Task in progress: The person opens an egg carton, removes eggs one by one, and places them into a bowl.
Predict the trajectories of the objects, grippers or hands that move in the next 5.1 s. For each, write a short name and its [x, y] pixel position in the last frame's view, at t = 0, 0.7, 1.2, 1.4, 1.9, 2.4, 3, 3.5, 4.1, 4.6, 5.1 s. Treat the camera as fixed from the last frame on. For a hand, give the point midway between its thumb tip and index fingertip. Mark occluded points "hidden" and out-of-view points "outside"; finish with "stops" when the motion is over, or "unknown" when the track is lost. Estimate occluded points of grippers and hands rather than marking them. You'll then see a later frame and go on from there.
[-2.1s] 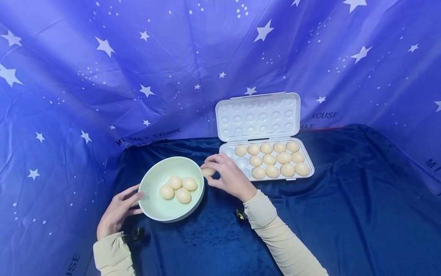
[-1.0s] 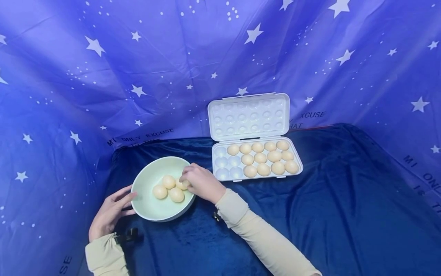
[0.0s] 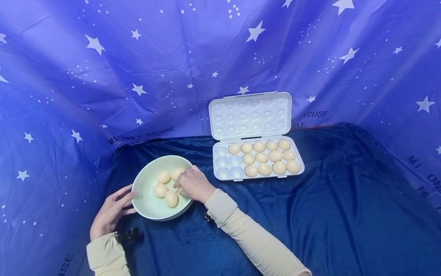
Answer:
beige egg: [234, 149] [234, 149] [233, 148] [232, 148] [233, 149] [233, 149] [211, 150] [191, 165] [184, 175] [184, 178] [184, 180]
right hand: [183, 190] [190, 173] [224, 150] [233, 149] [238, 150] [237, 151] [215, 151] [194, 166] [188, 176] stops

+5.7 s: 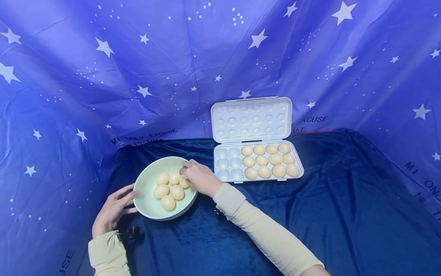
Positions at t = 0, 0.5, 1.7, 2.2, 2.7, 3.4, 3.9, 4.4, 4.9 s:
beige egg: [249, 162] [249, 162] [247, 161] [248, 162] [243, 157] [215, 157] [196, 174] [189, 182] [188, 189]
right hand: [189, 177] [209, 165] [250, 162] [251, 163] [246, 156] [217, 158] [197, 174] [192, 184] [192, 188]

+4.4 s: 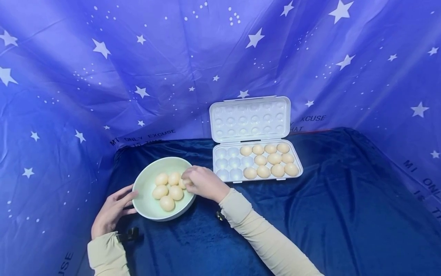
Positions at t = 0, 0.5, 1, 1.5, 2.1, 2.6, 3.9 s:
beige egg: [188, 182] [187, 189] [186, 191] [185, 196] stops
right hand: [190, 184] [191, 188] [191, 186] [200, 171] [229, 158] [244, 154] [248, 149]

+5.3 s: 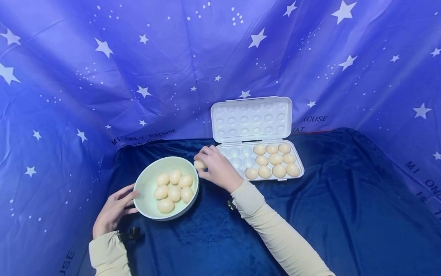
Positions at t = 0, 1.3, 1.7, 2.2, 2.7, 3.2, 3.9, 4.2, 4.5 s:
beige egg: [200, 164] [186, 182] [187, 184] stops
right hand: [202, 166] [190, 187] [190, 186] [199, 171] [227, 160] [245, 154] [264, 152] stops

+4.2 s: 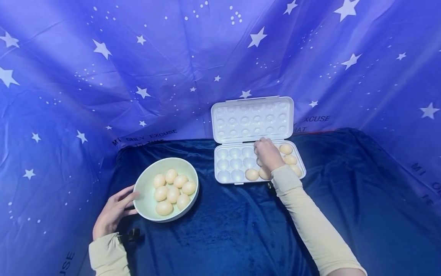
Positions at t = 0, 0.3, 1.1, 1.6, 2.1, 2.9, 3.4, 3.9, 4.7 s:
beige egg: [258, 150] [258, 150] [259, 150] [256, 147] [236, 145] [200, 157] [190, 164] [186, 170] [186, 176]
right hand: [265, 153] [264, 151] [263, 150] [259, 146] [239, 146] [203, 157] [192, 164] [188, 169] [189, 177]

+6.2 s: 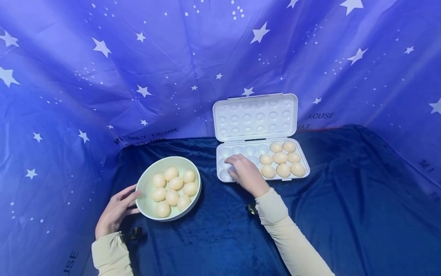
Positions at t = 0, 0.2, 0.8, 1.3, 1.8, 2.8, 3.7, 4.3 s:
beige egg: hidden hidden [253, 172] [253, 173] [253, 172] [217, 169] [189, 186] [185, 187]
right hand: [232, 167] [241, 167] [257, 172] [258, 174] [261, 175] [220, 169] [190, 188] [191, 194]

